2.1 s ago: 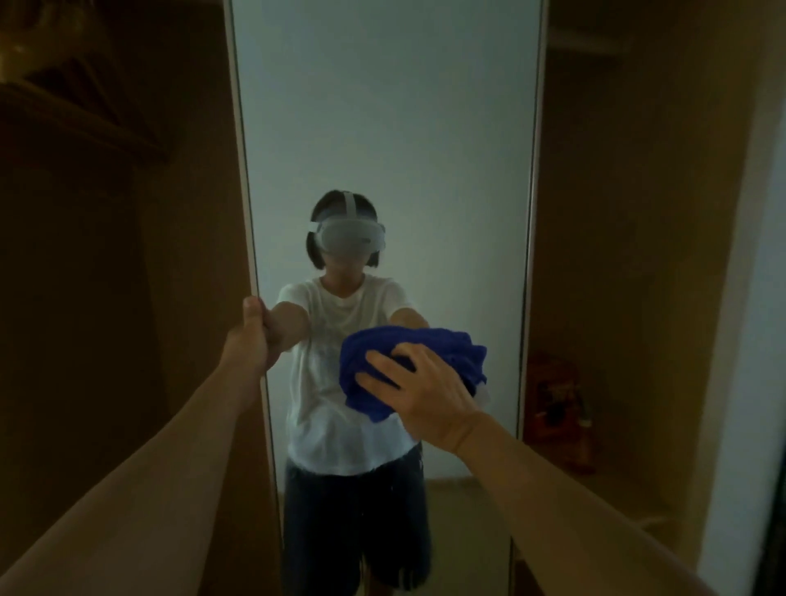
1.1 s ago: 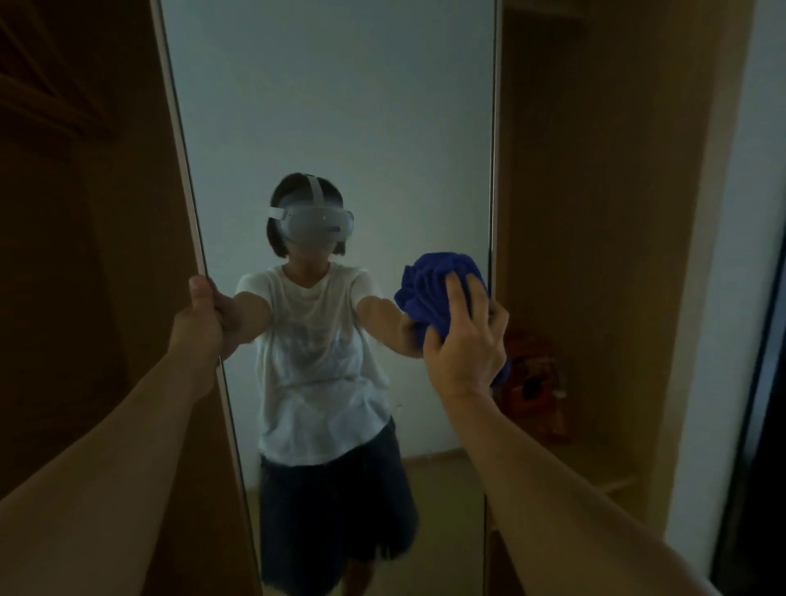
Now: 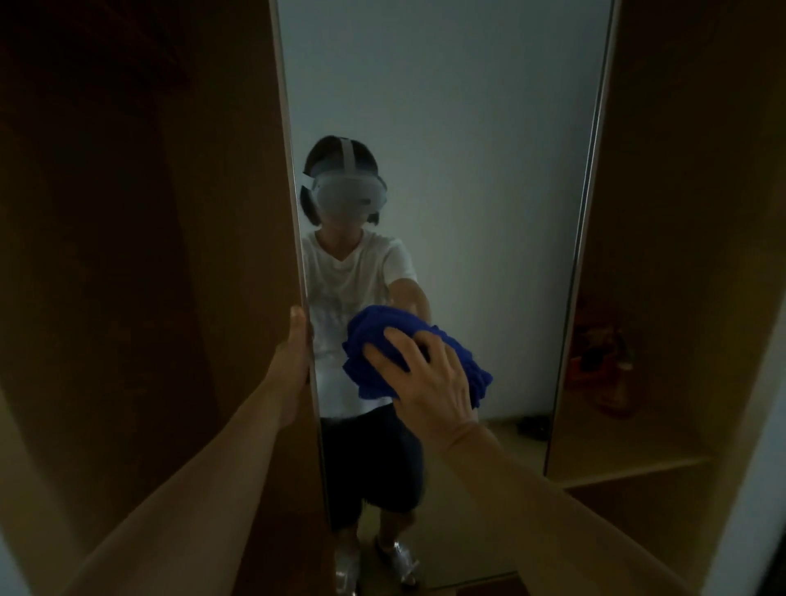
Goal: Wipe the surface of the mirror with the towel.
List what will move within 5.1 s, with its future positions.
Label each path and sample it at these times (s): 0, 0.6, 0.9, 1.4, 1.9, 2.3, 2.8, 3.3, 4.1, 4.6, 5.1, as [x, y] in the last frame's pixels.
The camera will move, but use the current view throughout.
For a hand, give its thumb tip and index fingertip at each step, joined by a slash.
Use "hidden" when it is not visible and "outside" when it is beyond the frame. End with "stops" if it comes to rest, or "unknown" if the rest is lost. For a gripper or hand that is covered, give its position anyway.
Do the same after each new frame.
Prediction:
blue towel: [409, 354] [373, 382] [376, 404] [410, 411] [485, 352] [467, 429] [537, 323] [520, 379] [447, 456] [400, 534] [371, 475]
left hand: [298, 306]/[329, 320] [302, 358]/[326, 362] [305, 357]/[329, 373] [297, 344]/[330, 366] [293, 347]/[320, 363] [292, 347]/[321, 373] [293, 349]/[309, 363] [297, 378]/[321, 395] [310, 440]/[339, 442] [311, 450]/[334, 471] [315, 458]/[325, 445]
right hand: [394, 377]/[374, 339] [353, 404]/[327, 377] [356, 440]/[329, 414] [401, 444]/[378, 410] [477, 376]/[463, 338] [452, 465]/[427, 435] [533, 343]/[534, 296] [514, 389]/[529, 346] [435, 470]/[435, 439] [378, 556]/[365, 532] [365, 478]/[352, 450]

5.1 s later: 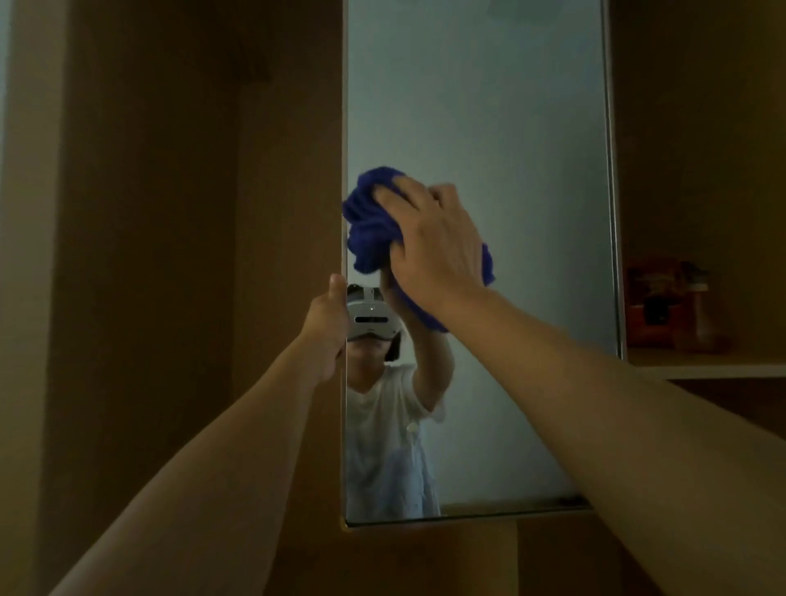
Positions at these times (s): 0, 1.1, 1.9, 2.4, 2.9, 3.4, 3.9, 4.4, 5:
blue towel: [403, 236] [426, 513] [413, 540] [427, 524] [508, 554] [467, 557] [573, 583] [615, 564] [583, 571]
left hand: [338, 272]/[349, 299] [334, 281]/[343, 306] [338, 330]/[361, 381] [339, 330]/[354, 373] [338, 332]/[352, 372] [335, 331]/[350, 370] [335, 331]/[351, 369] [331, 329]/[347, 366] [336, 332]/[356, 369]
right hand: [396, 235]/[383, 187] [392, 579]/[372, 537] [368, 568]/[357, 551] [387, 543]/[366, 531] [450, 533]/[459, 547] [424, 554]/[411, 544] [516, 530]/[507, 530] [595, 505]/[576, 475] [583, 530]/[575, 494]

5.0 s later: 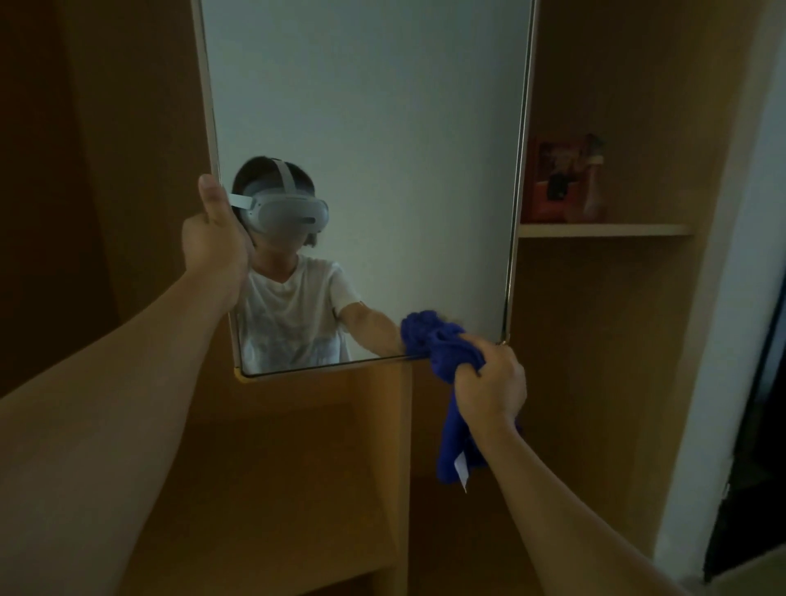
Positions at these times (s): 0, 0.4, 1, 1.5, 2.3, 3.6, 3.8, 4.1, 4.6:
blue towel: [461, 393] [437, 432] [425, 435] [427, 365] [424, 360] [415, 301] [379, 303] [321, 358] [362, 368]
left hand: [206, 173]/[238, 221] [204, 175]/[234, 224] [207, 174]/[233, 224] [321, 309]/[323, 290] [358, 379]/[375, 367] [343, 387]/[364, 355] [283, 302]/[286, 294] [198, 245]/[242, 273] [202, 243]/[247, 280]
right hand: [464, 363]/[462, 337] [409, 389]/[382, 392] [392, 396]/[376, 384] [412, 332]/[397, 313] [420, 342]/[412, 306] [417, 284]/[409, 246] [373, 316]/[362, 277] [282, 386]/[253, 361] [339, 401]/[320, 362]

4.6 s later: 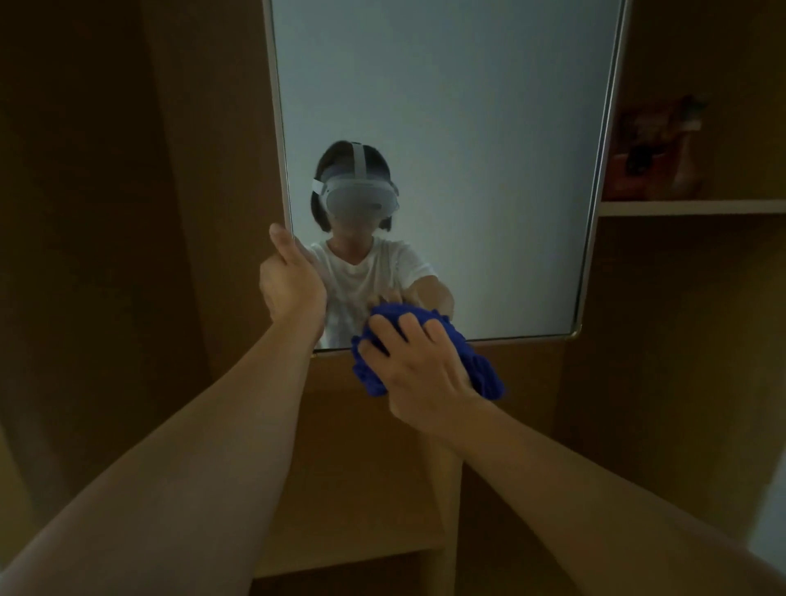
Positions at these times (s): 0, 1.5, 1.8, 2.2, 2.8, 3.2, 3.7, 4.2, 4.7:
blue towel: [418, 353] [522, 406] [477, 374] [475, 358] [497, 339] [496, 340] [462, 214] [362, 194] [348, 318]
left hand: [268, 225]/[308, 262] [291, 239]/[280, 223] [455, 281]/[466, 271] [471, 299]/[444, 207] [457, 284]/[447, 281] [466, 249]/[487, 262] [307, 143]/[305, 132] [251, 171]/[329, 202] [275, 175]/[291, 216]
right hand: [394, 383]/[376, 344] [495, 363]/[470, 335] [475, 330]/[459, 297] [487, 291]/[485, 248] [502, 235]/[501, 203] [469, 272]/[448, 258] [451, 181]/[473, 122] [336, 241]/[315, 163] [308, 359]/[313, 288]

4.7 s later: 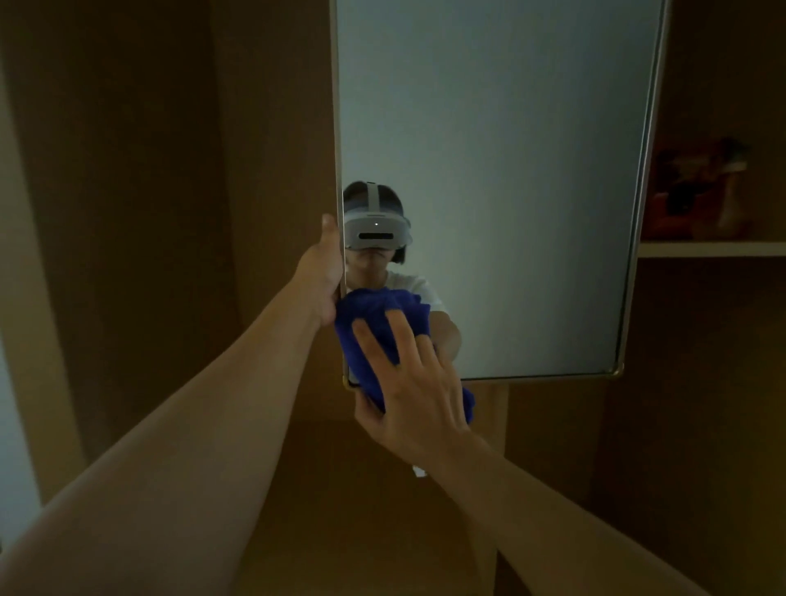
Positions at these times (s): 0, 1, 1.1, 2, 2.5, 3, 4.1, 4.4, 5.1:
blue towel: [395, 350] [448, 367] [462, 368] [591, 309] [484, 256] [597, 224] [404, 330] [412, 341] [453, 253]
left hand: [333, 218]/[342, 253] [320, 217]/[347, 244] [322, 216]/[351, 246] [321, 218]/[349, 249] [321, 216]/[350, 247] [319, 216]/[350, 251] [315, 212]/[339, 257] [328, 213]/[361, 258] [323, 216]/[348, 251]
right hand: [357, 388]/[363, 321] [457, 414]/[434, 360] [464, 412]/[450, 355] [571, 316]/[608, 248] [444, 277]/[479, 197] [569, 217]/[643, 150] [383, 380]/[360, 310] [400, 385]/[361, 332] [439, 292]/[424, 226]

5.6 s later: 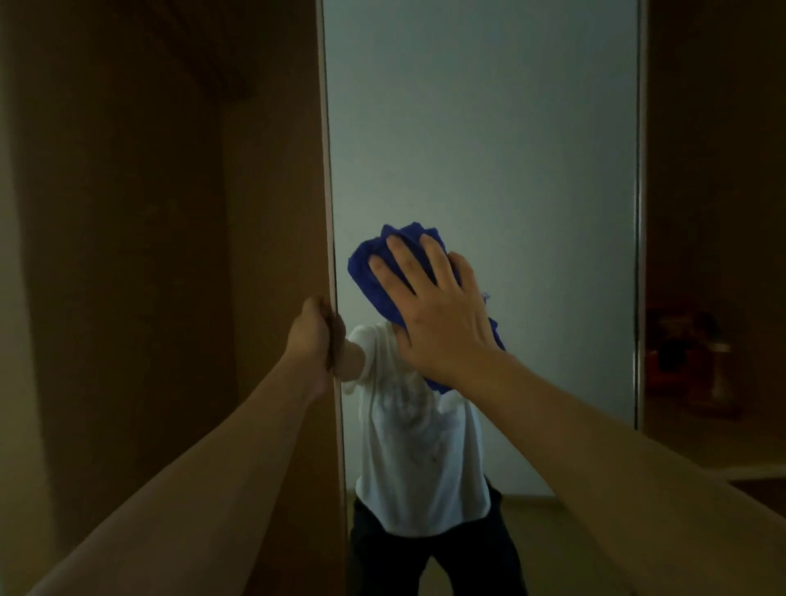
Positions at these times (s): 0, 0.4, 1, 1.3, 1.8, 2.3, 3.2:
blue towel: [415, 292] [394, 211] outside outside outside outside [502, 214]
left hand: [324, 299]/[340, 313] [301, 102]/[341, 156] outside/[341, 20] outside/[345, 31] outside/[349, 26] outside/[338, 29] [310, 50]/[339, 76]
right hand: [402, 319]/[383, 255] [384, 259]/[352, 190] [375, 31]/outside outside outside outside [500, 257]/[464, 197]

